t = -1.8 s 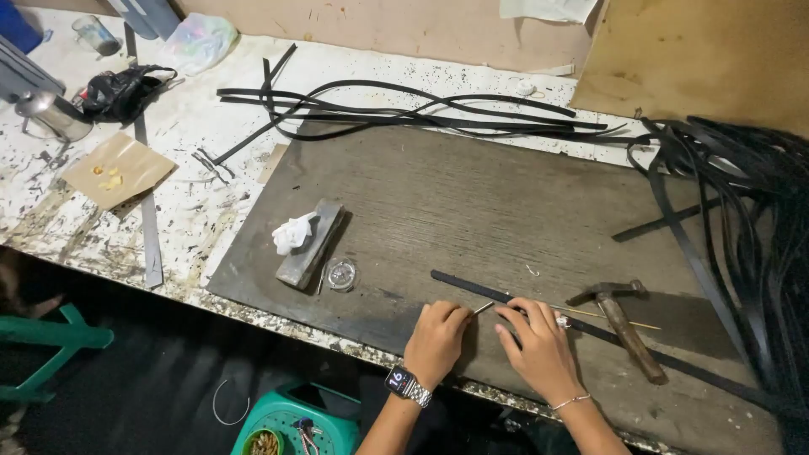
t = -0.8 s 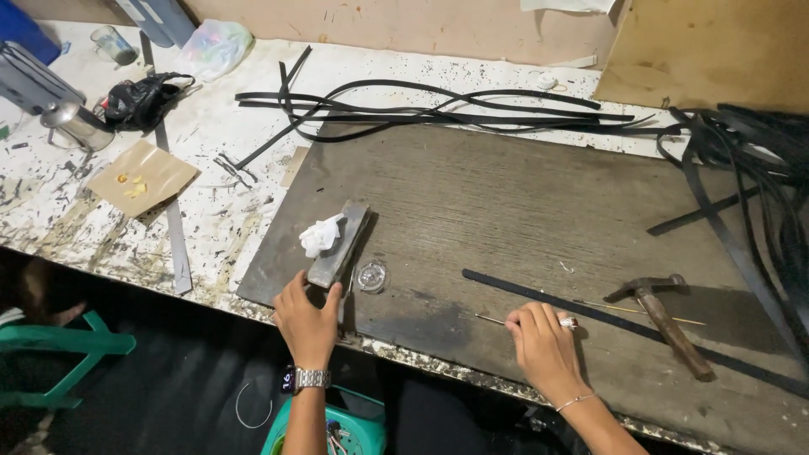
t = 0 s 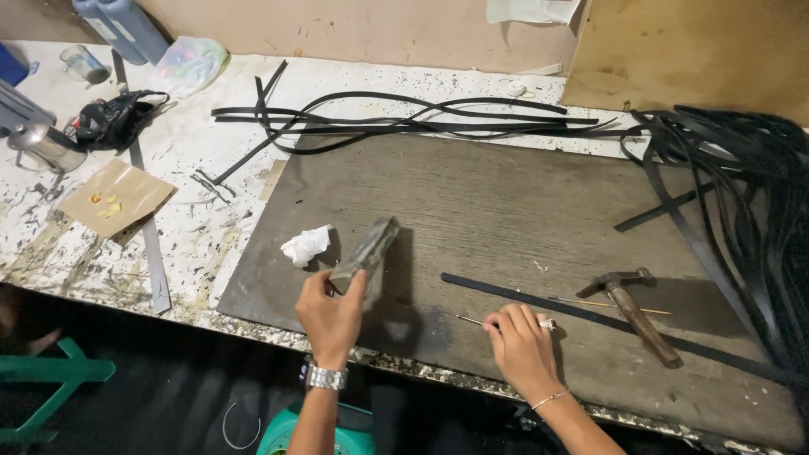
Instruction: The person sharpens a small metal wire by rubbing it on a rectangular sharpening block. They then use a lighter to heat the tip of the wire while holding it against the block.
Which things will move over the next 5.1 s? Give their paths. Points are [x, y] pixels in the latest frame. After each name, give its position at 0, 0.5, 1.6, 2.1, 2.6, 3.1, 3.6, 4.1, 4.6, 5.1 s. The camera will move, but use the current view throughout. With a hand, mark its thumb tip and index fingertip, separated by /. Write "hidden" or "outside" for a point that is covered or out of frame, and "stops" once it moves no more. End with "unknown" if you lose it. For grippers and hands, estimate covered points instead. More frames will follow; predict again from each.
gray rectangular sharpening block: [365, 257] [494, 300] [513, 311] stops
short metal wire: [475, 321] [551, 324] [524, 338] [531, 374] [549, 392] [537, 411] [538, 397] [557, 402] [557, 415] [557, 418]
thin wooden stick: [611, 305] [611, 305] [611, 305] [611, 305] [611, 305] [611, 305] [664, 319] [677, 339] [544, 369] [628, 353]
left hand: [360, 274]/[339, 273] [492, 336]/[464, 316] [497, 356]/[489, 338] [531, 367]/[529, 364] [548, 387]/[551, 386] [537, 390]/[542, 383] [531, 385]/[545, 387] [552, 399]/[557, 395] [552, 411]/[555, 410] [545, 406]/[558, 416]
right hand: [487, 326]/[490, 326] [563, 332]/[563, 329] [527, 346]/[525, 339] [535, 384]/[528, 380] [549, 405]/[544, 398] [652, 312]/[647, 303] [733, 343]/[713, 320] [691, 404]/[682, 395] [563, 406]/[554, 408] [634, 398]/[610, 415]

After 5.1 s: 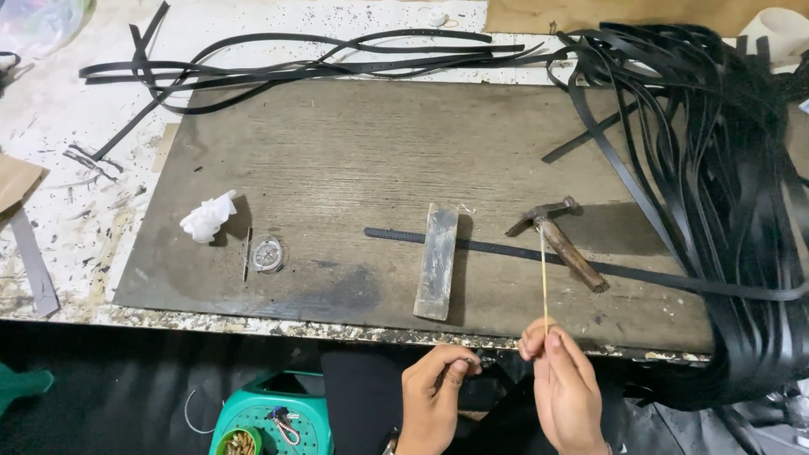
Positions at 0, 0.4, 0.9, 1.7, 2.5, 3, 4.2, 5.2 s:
thin wooden stick: [545, 288] [605, 339] [591, 342] [577, 346] [581, 341] [583, 340] [574, 331] [571, 391]
left hand: [464, 355]/[480, 362] [470, 357]/[484, 362] [474, 360]/[484, 363] [474, 362]/[484, 363] [478, 363]/[485, 364] [479, 363]/[487, 366] [478, 367]/[478, 341] [473, 358]/[479, 343]
right hand: [556, 332]/[533, 351] [532, 350]/[511, 350] [522, 352]/[504, 354] [515, 353]/[494, 357] [514, 353]/[493, 355] [516, 352]/[496, 354] [523, 347]/[504, 349] [510, 361]/[501, 350]

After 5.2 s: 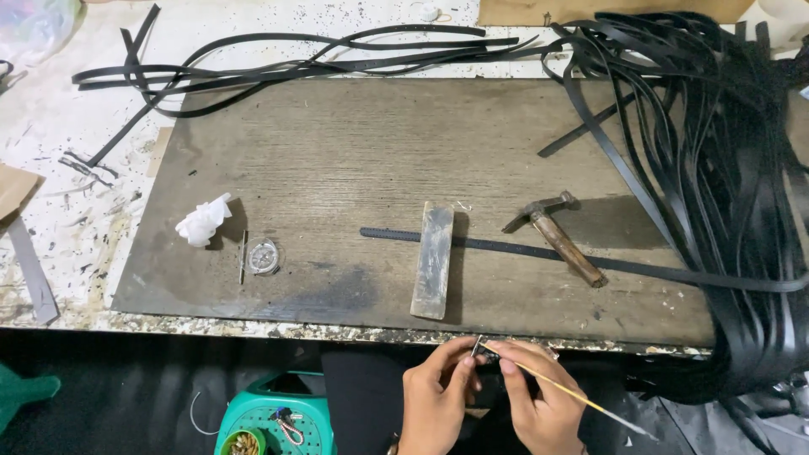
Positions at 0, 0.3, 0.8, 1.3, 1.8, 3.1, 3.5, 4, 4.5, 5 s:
short metal wire: [475, 348] [475, 348] [475, 347] [475, 349] [472, 348] [479, 367] [482, 362] [483, 360] [477, 357] [401, 346]
thin wooden stick: [566, 391] [565, 390] [558, 396] [583, 394] [589, 346] [585, 357] [582, 352] [579, 339] [577, 336] [480, 308]
left hand: [470, 357]/[477, 342] [470, 356]/[476, 341] [471, 356]/[476, 341] [469, 358]/[476, 341] [467, 353]/[477, 340] [471, 365]/[489, 366] [471, 365]/[482, 347] [473, 364]/[478, 347] [471, 363]/[474, 341] [391, 347]/[409, 353]
right hand: [506, 360]/[497, 349] [505, 361]/[497, 353] [500, 362]/[493, 354] [512, 361]/[501, 354] [531, 345]/[514, 343] [523, 358]/[510, 354] [525, 353]/[511, 350] [526, 350]/[516, 344] [543, 344]/[531, 337] [463, 347]/[458, 366]

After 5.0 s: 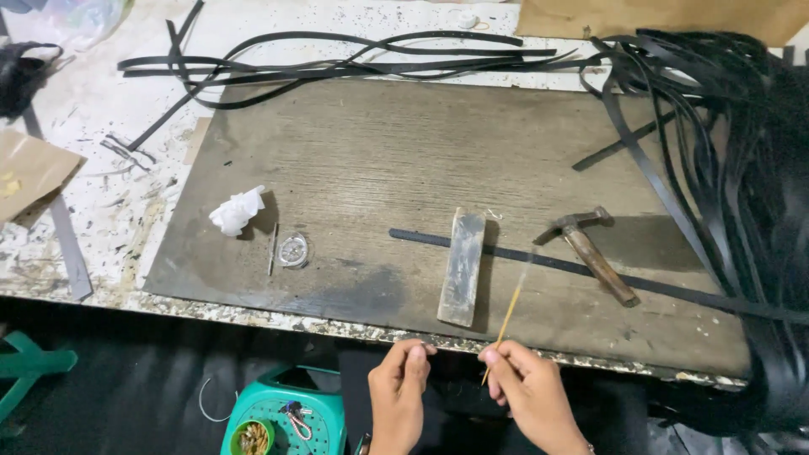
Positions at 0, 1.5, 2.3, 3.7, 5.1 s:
short metal wire: [427, 348] [382, 326] [448, 359] [477, 390] [491, 414]
thin wooden stick: [508, 316] [352, 242] stops
left hand: [418, 348]/[434, 355] [373, 319]/[378, 318] [433, 340]/[447, 334] [471, 370]/[479, 363] [490, 400]/[495, 393]
right hand: [489, 354]/[483, 373] [396, 341]/[393, 355] [456, 379]/[456, 376] [483, 402]/[477, 392] [501, 424]/[491, 403]

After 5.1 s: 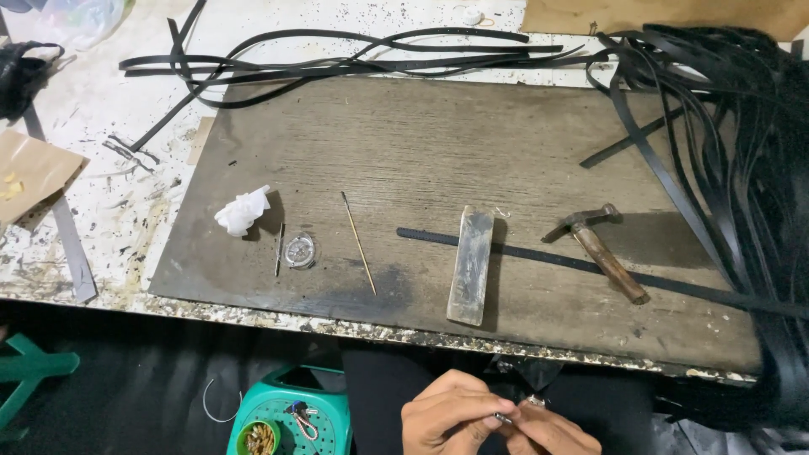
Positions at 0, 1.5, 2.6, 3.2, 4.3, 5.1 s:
short metal wire: [504, 418] [512, 422] [509, 413] [492, 399] [499, 392] [501, 406]
left hand: [506, 406]/[510, 399] [512, 410]/[520, 402] [508, 403]/[512, 394] [481, 378]/[485, 369] [467, 368]/[475, 355] [506, 393]/[508, 393]
right hand: [513, 428]/[502, 407] [502, 424]/[487, 428] [498, 402]/[496, 406] [494, 416]/[491, 395] [514, 396]/[491, 404] [507, 403]/[483, 410]

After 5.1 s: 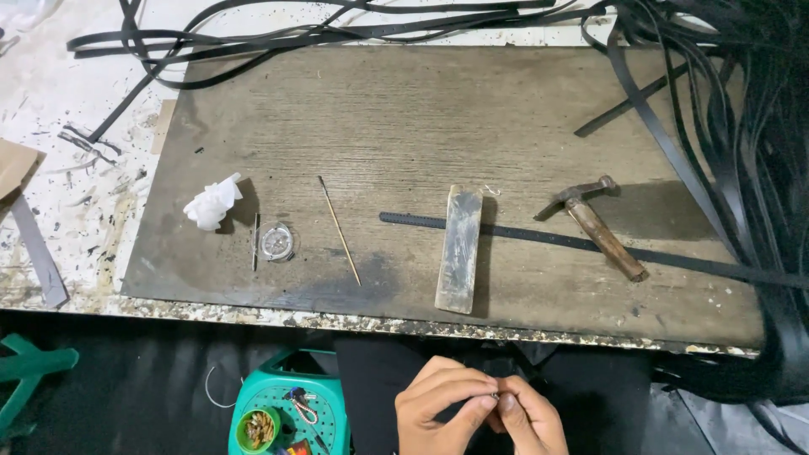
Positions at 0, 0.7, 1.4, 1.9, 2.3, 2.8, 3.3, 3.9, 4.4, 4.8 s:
short metal wire: [494, 396] [489, 392] [472, 378] [452, 376] [464, 358] [475, 355] [480, 283] [468, 268] stops
left hand: [498, 387]/[499, 386] [487, 381]/[491, 380] [473, 370]/[482, 374] [436, 351]/[452, 355] [444, 354]/[460, 350] [460, 352]/[463, 346] [445, 278]/[449, 265] [454, 271]/[454, 249] [444, 260]/[445, 240] [440, 259]/[445, 244]
right hand: [501, 388]/[478, 395] [493, 392]/[481, 386] [476, 380]/[458, 394] [458, 386]/[460, 411] [469, 373]/[452, 365] [481, 361]/[484, 349] [491, 298]/[483, 283] [476, 279]/[469, 261] [476, 279]/[468, 266] [477, 281]/[469, 271]

